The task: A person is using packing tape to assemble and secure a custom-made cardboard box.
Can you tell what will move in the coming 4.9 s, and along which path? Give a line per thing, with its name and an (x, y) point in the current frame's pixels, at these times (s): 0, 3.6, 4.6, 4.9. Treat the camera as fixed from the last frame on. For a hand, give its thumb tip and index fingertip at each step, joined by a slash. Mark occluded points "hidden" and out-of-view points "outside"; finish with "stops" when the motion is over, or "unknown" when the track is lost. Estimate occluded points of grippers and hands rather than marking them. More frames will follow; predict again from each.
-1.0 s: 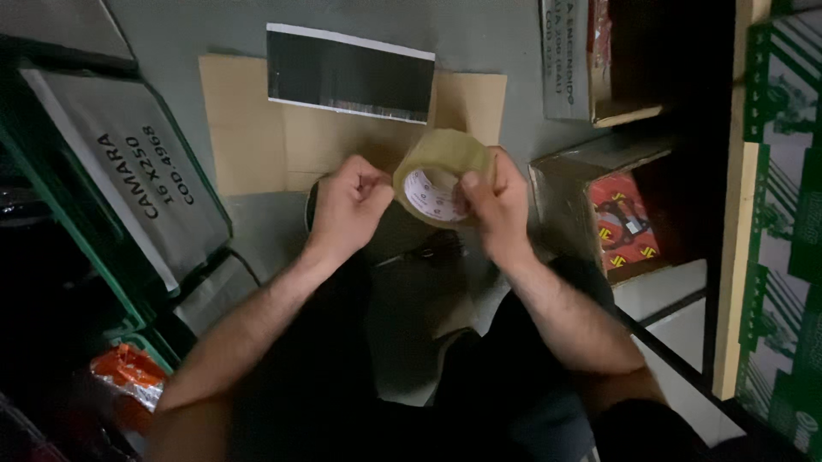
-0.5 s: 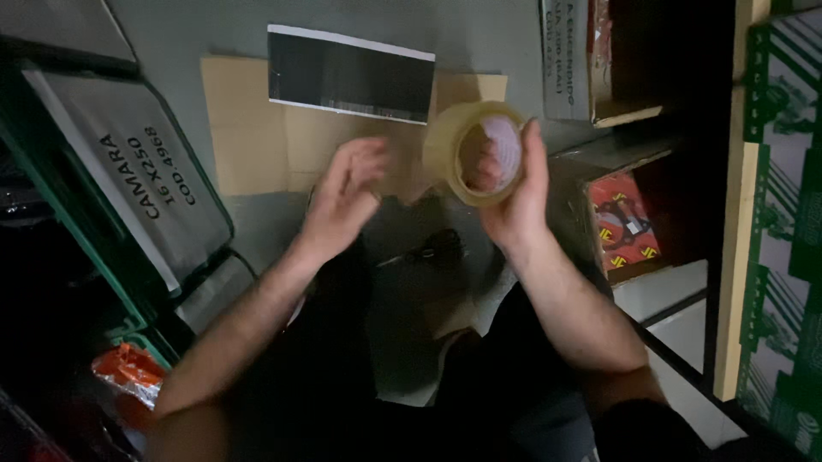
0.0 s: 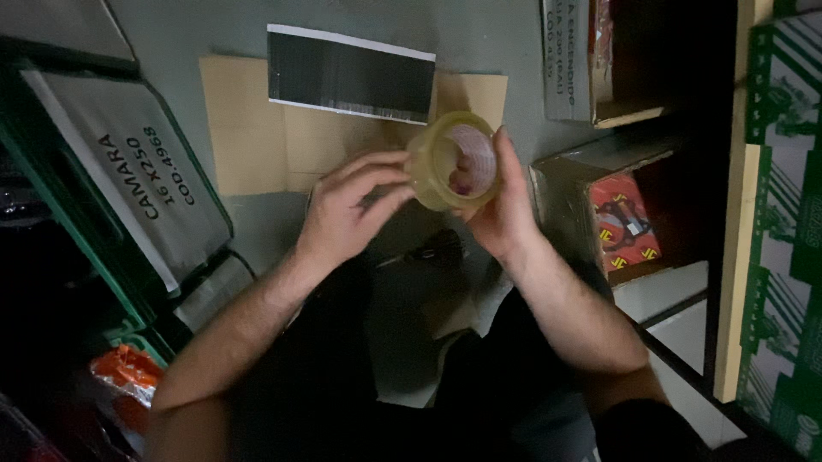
roll of clear packing tape: (455, 163) (403, 278) stops
left hand: (415, 198)/(412, 184) (316, 153)/(309, 139) (395, 106)/(339, 74) (355, 93)/(336, 60)
right hand: (502, 133)/(453, 153) (538, 293)/(542, 301) (481, 134)/(479, 136) (480, 131)/(477, 134)

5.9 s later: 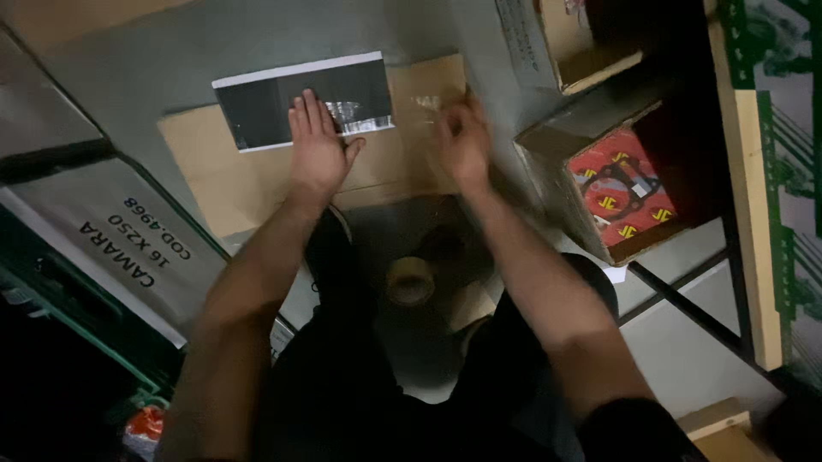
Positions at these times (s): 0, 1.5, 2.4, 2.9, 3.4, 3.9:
brown cardboard sheet with flaps: (321, 157) (299, 142) (305, 143) (297, 143) stops
black cardboard panel with white edges: (304, 101) (260, 71) (223, 27) (203, 21) (245, 24) (281, 27)
left hand: (366, 145)/(324, 107) (296, 75)/(285, 65) (296, 49)/(306, 35) (269, 53)/(289, 23) (270, 35)/(308, 16) (301, 54)/(297, 35)
right hand: (446, 113)/(447, 112) (428, 68)/(390, 75) (421, 56)/(405, 65) (382, 64)/(378, 79) (388, 82)/(376, 101) (386, 92)/(384, 117)

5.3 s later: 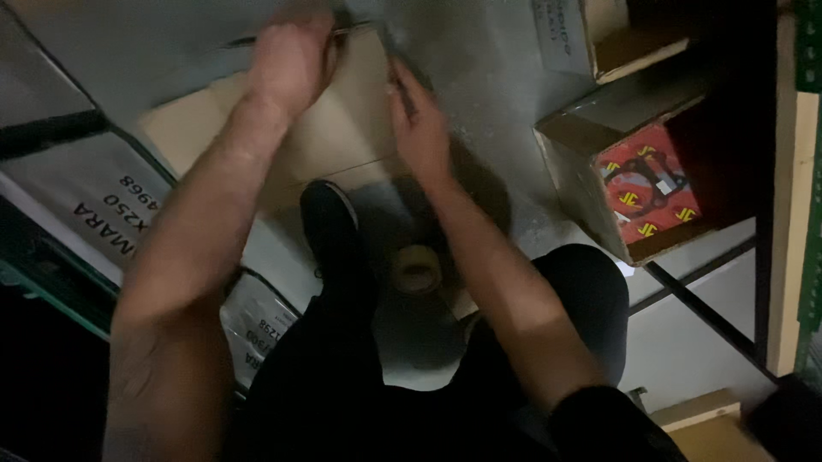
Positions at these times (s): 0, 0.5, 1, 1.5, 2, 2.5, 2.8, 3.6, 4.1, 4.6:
roll of clear packing tape: (415, 269) (415, 269) (415, 269) (415, 269) (415, 269) (413, 262) (395, 280) (436, 241) (433, 244) (425, 244)
black cardboard panel with white edges: (302, 35) (285, 59) (286, 55) (299, 49) (281, 60) (296, 82) (291, 80) (309, 78) stops
left hand: (335, 47)/(327, 41) (351, 46)/(354, 43) (352, 47)/(354, 37) (344, 58)/(332, 27) (307, 69)/(281, 57) (303, 108)/(289, 90) (301, 118)/(285, 81) (414, 231)/(431, 211) (404, 235)/(413, 221) (397, 228)/(402, 218)
right hand: (390, 97)/(398, 68) (403, 91)/(406, 68) (397, 95)/(405, 71) (404, 123)/(430, 70) (417, 241)/(422, 231) (418, 294)/(409, 280) (402, 303)/(391, 298) (425, 242)/(426, 235) (435, 230)/(438, 236) (424, 236)/(426, 237)

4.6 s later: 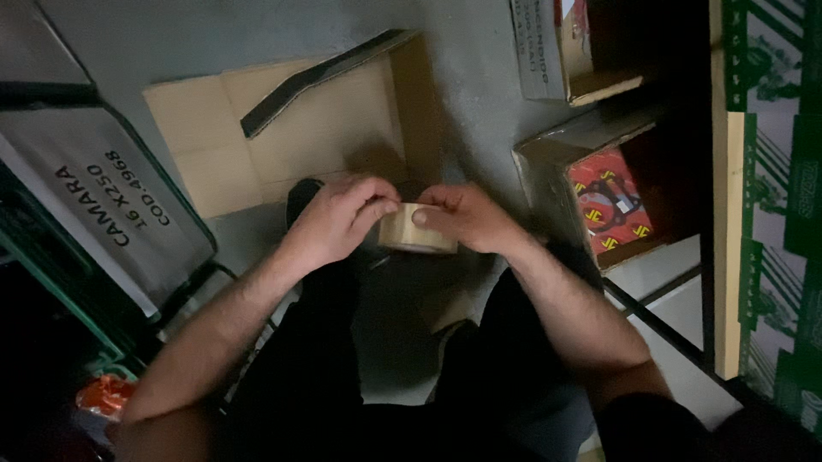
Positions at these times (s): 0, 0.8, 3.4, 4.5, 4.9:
roll of clear packing tape: (417, 228) (419, 196) hidden (392, 271) (392, 271)
left hand: (394, 209)/(399, 201) (385, 222)/(378, 203) (9, 370)/outside (242, 160)/(232, 159) outside
right hand: (416, 223)/(416, 226) (409, 220)/(419, 198) (375, 285)/(367, 279) (503, 122)/(498, 148) outside

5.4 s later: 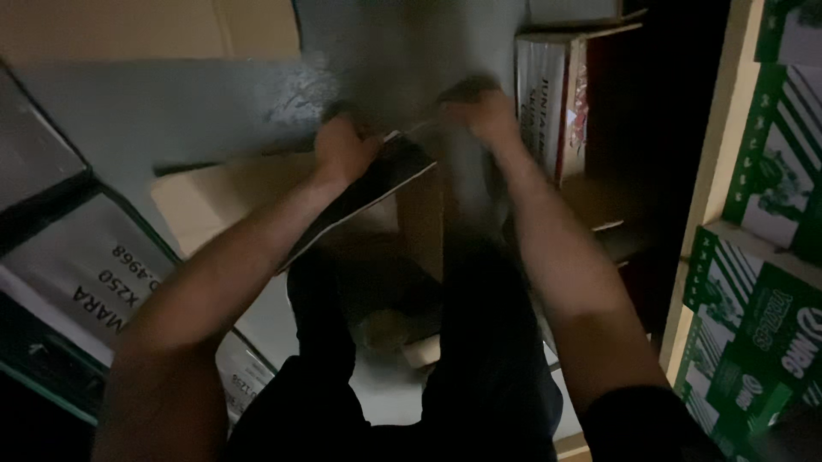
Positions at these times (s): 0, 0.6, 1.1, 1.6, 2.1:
black cardboard panel with white edges: (360, 196) (367, 214) (347, 189) (310, 168) (316, 167)
left hand: (380, 133)/(361, 139) (372, 163)/(353, 169) (389, 204)/(390, 177) (366, 177)/(363, 175) (415, 192)/(388, 172)
right hand: (445, 110)/(467, 125) (446, 131)/(463, 145) (430, 136)/(441, 148) (435, 170)/(427, 178) (437, 174)/(424, 179)

